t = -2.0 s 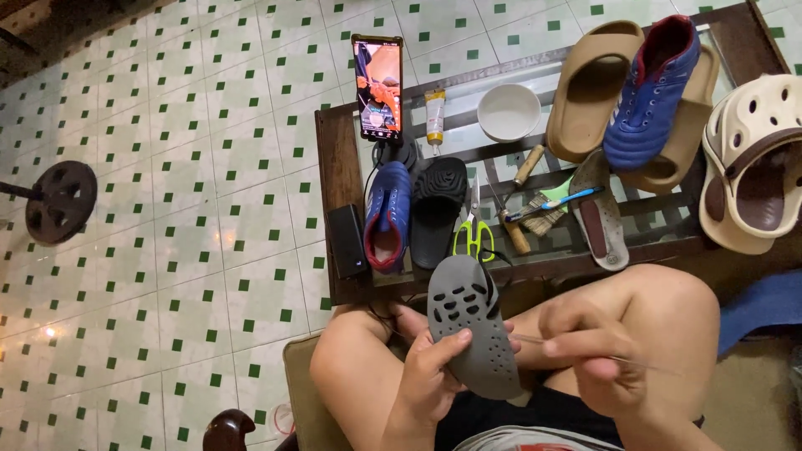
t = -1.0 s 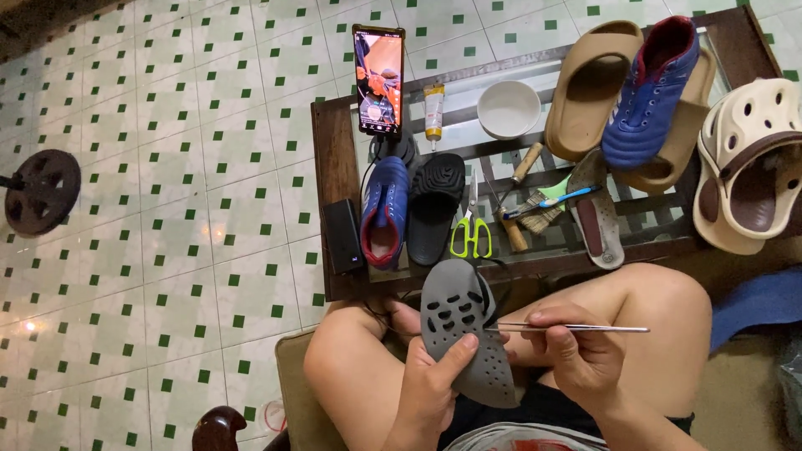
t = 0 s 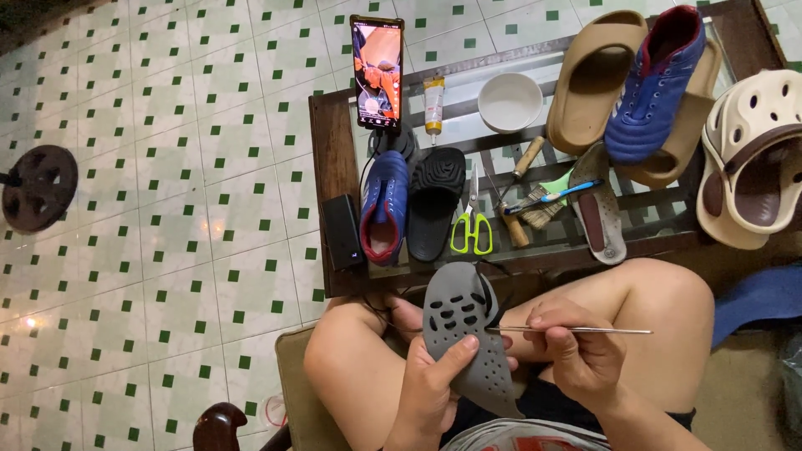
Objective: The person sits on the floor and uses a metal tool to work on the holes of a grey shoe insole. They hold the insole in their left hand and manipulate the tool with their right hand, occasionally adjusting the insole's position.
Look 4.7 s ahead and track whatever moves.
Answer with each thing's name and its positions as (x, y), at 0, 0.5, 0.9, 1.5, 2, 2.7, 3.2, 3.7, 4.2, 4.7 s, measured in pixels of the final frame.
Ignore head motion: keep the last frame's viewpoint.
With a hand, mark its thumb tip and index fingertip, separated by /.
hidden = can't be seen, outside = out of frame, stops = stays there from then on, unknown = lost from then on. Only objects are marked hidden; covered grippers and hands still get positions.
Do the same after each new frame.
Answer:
grey perforated insole: (466, 336) (465, 336) (462, 335) (464, 337) (463, 337) (464, 338) (462, 333) (467, 327) (460, 322) (453, 322)
long metal tweezers: (569, 330) (563, 332) (578, 331) (570, 329) (577, 332) (569, 335) (582, 338) (585, 332) (563, 320) (550, 319)
right hand: (556, 332)/(536, 324) (545, 335)/(529, 328) (566, 335)/(541, 325) (558, 332)/(535, 326) (561, 335)/(539, 329) (554, 339)/(534, 333) (565, 339)/(544, 330) (571, 334)/(545, 324) (550, 321)/(527, 316) (538, 319)/(520, 315)

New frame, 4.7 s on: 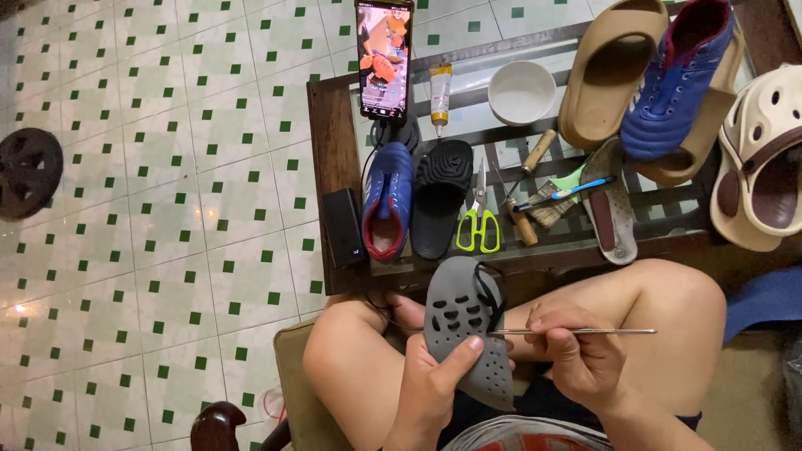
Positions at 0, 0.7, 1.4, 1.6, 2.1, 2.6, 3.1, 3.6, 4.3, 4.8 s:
long metal tweezers: (571, 332) (575, 338) (586, 342) (589, 345) (587, 345) (582, 344) (578, 346) (584, 348) stops
right hand: (559, 333)/(538, 326) (559, 339)/(539, 332) (571, 347)/(545, 335) (574, 349)/(547, 336) (571, 350)/(545, 337) (568, 348)/(544, 338) (563, 351)/(541, 339) (569, 351)/(543, 338) (570, 353)/(546, 344) (571, 354)/(549, 344)

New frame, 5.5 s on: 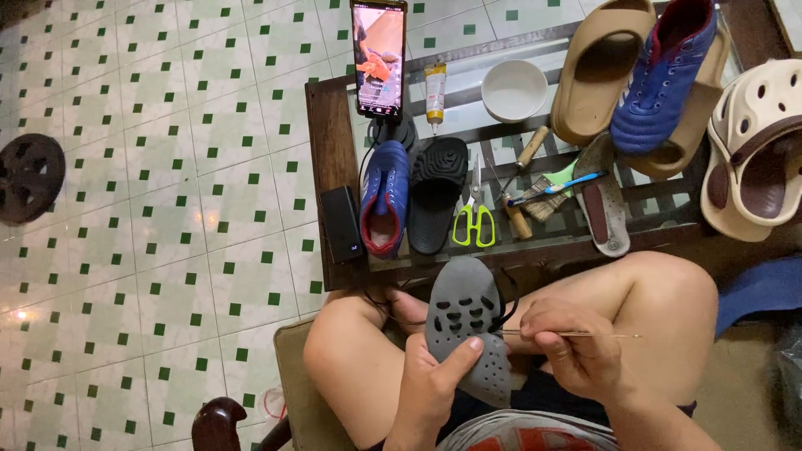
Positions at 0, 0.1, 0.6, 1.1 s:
long metal tweezers: (569, 333) (568, 336) (585, 338) (595, 340)
left hand: (480, 337)/(487, 338) (480, 339)/(482, 347) (492, 340)/(503, 338) (491, 339)/(504, 335)
right hand: (545, 339)/(529, 329) (544, 341)/(528, 332) (563, 342)/(540, 333) (575, 345)/(550, 331)

